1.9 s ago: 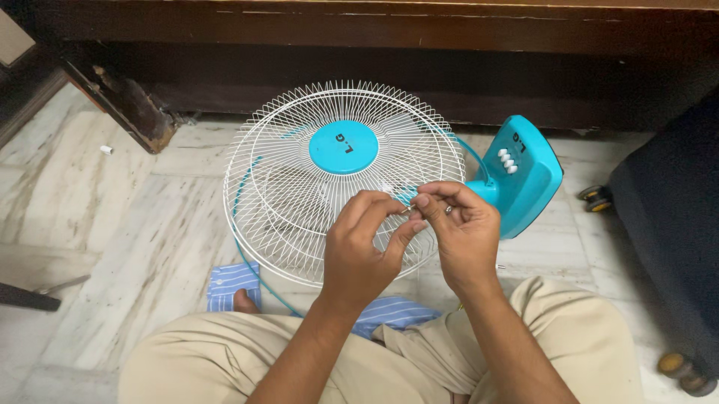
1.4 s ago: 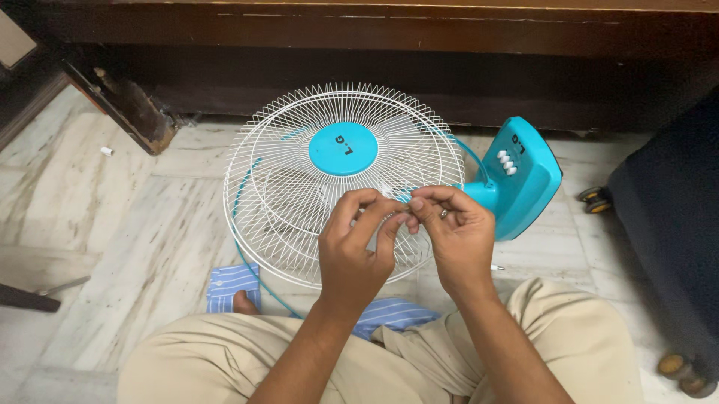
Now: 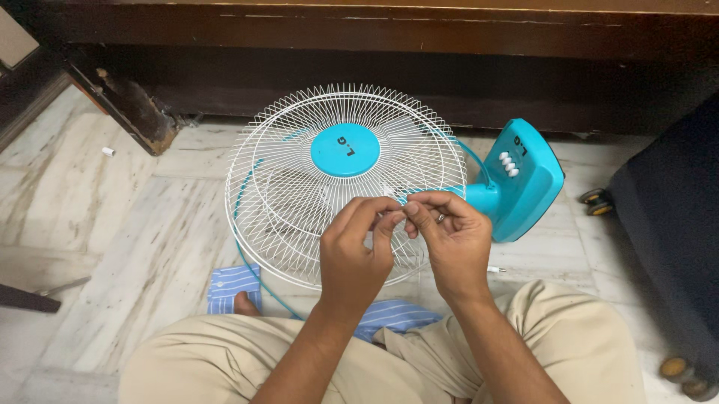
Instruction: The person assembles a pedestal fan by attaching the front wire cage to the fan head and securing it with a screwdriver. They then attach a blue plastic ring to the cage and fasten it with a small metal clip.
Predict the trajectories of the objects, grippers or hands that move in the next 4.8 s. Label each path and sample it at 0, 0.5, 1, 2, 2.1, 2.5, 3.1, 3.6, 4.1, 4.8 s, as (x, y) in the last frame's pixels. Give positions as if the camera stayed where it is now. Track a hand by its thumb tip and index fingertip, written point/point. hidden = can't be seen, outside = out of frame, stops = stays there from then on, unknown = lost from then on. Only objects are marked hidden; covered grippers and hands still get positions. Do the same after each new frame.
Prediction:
small metal screw: (402, 211) (402, 211) (402, 214) (402, 213) (401, 211) (402, 211) (403, 213) (386, 217) (376, 213) (383, 214)
left hand: (398, 212)/(396, 207) (403, 217)/(392, 205) (406, 221)/(391, 208) (399, 217)/(395, 210) (397, 214)/(392, 209) (401, 215)/(393, 209) (401, 216)/(389, 210) (382, 204)/(376, 216) (374, 193)/(376, 232) (383, 201)/(375, 209)
right hand: (409, 207)/(409, 197) (413, 207)/(412, 198) (413, 205)/(413, 196) (411, 206)/(412, 196) (410, 207)/(411, 196) (412, 206)/(413, 195) (409, 208)/(411, 196) (391, 226)/(389, 208) (395, 230)/(379, 215) (389, 219)/(389, 209)

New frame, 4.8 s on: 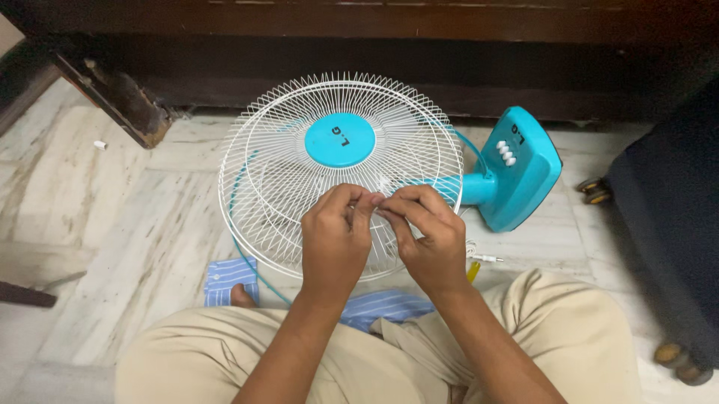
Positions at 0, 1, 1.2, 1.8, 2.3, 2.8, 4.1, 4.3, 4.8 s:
blue plastic ring: (233, 220) (227, 213) (228, 210) (221, 195) (210, 116) (236, 125) (297, 169) (301, 169) (307, 166)
left hand: (377, 193)/(370, 201) (207, 222)/(215, 231) (238, 248)/(229, 254) (283, 267)/(265, 267) (173, 199)/(190, 222) (150, 193)/(169, 197) (334, 161)/(353, 189) (353, 162)/(367, 178) (375, 166)/(386, 186)
right hand: (384, 211)/(384, 201) (456, 160)/(457, 153) (457, 162)/(459, 156) (465, 171)/(464, 165) (465, 144)/(469, 136) (519, 122)/(521, 114) (401, 169)/(407, 158) (403, 171)/(407, 162) (404, 174)/(404, 165)

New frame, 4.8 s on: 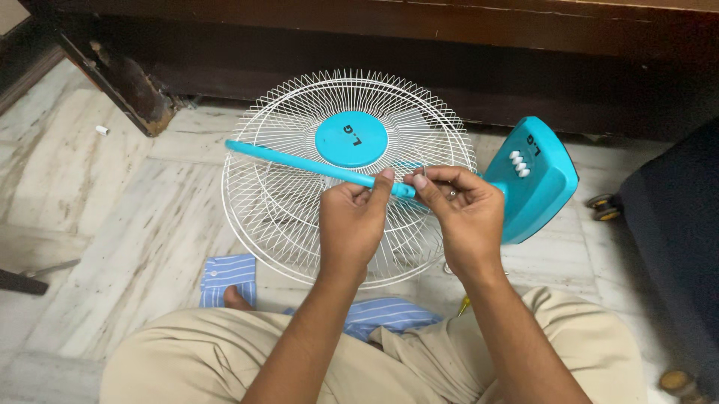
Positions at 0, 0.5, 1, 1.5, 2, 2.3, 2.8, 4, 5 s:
blue plastic ring: (320, 168) (318, 164) (319, 163) (321, 164) (321, 162) (322, 156) (327, 149) (320, 154) (318, 143)
small metal screw: hidden hidden hidden hidden hidden hidden (404, 182) (389, 190) (386, 189)
left hand: (390, 172)/(400, 193) (389, 171)/(399, 189) (377, 164)/(393, 177) (376, 164)/(398, 178) (380, 163)/(402, 179) (388, 159)/(399, 186) (378, 149)/(389, 178) (380, 152)/(386, 185) (379, 162)/(380, 191)
right hand: (421, 181)/(421, 172) (421, 176)/(419, 166) (413, 188)/(411, 180) (414, 188)/(412, 180) (411, 186)/(411, 177) (419, 181)/(419, 171) (412, 183)/(416, 175) (397, 197)/(410, 179) (395, 200)/(414, 179)

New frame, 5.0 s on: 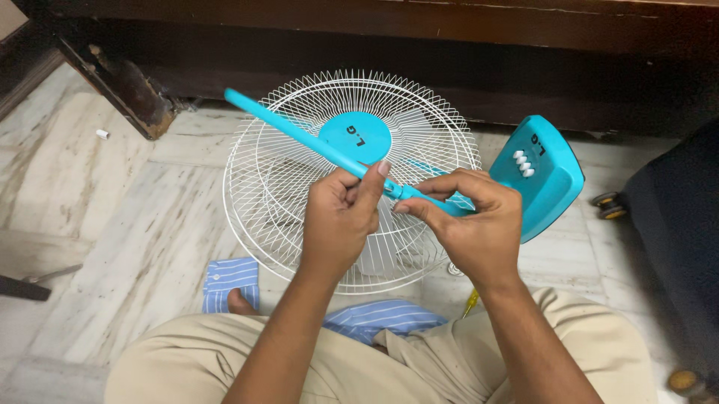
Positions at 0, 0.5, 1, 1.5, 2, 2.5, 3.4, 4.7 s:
blue plastic ring: (320, 147) (330, 144) (337, 145) (338, 157) (334, 152) stops
left hand: (382, 166)/(383, 196) (382, 174)/(383, 204) (379, 179)/(382, 212) (344, 191)/(354, 198) (363, 178)/(365, 176) (374, 194)/(372, 187) (378, 193)/(359, 185) (375, 190)/(359, 185)
right hand: (399, 205)/(418, 184) (396, 226)/(396, 186) (392, 230)/(391, 198) (391, 219)/(390, 195) (389, 217)/(391, 194) (390, 216)/(391, 193) (387, 221)/(389, 197) (390, 214)/(391, 191)

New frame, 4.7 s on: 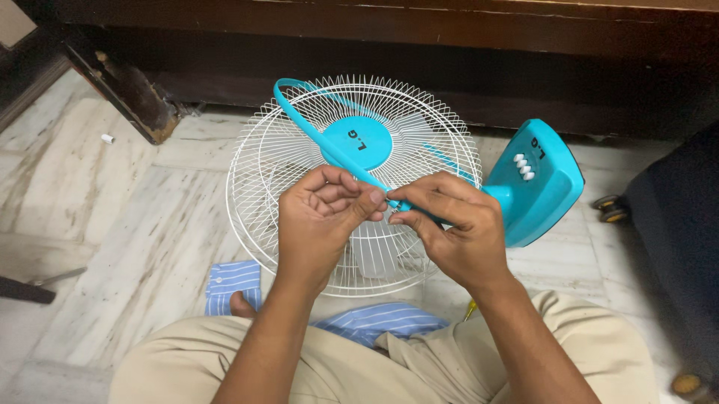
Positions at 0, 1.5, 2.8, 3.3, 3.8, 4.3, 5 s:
blue plastic ring: (337, 155) (328, 151) (321, 146) (330, 147) (329, 145) (327, 145) (333, 165)
left hand: (375, 193)/(359, 188) (379, 199)/(383, 187) (401, 234)/(384, 193) (410, 242)/(388, 198) (406, 233)/(385, 197) (401, 218)/(382, 193) (394, 211)/(379, 193)

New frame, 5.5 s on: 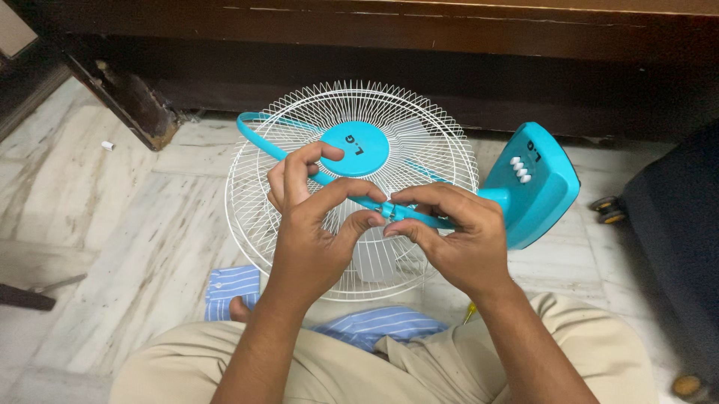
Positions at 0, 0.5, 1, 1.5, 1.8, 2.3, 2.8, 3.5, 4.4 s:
blue plastic ring: (322, 177) (320, 183) (318, 187) (336, 197) (342, 233) (353, 270) (351, 275) (351, 270) (350, 289)
left hand: (386, 219)/(379, 209) (387, 219)/(378, 210) (388, 219)/(375, 210) (363, 204)/(346, 194) (251, 171)/(214, 170) (238, 184)/(216, 186) (249, 196)/(225, 197) (251, 189)/(234, 182) (251, 189)/(226, 185)
right hand: (385, 230)/(394, 199) (386, 229)/(397, 198) (392, 225)/(391, 205) (396, 222)/(394, 202) (394, 251)/(384, 220) (458, 172)/(475, 159) (454, 182)/(472, 166) (453, 186)/(473, 171) (455, 187)/(477, 174)

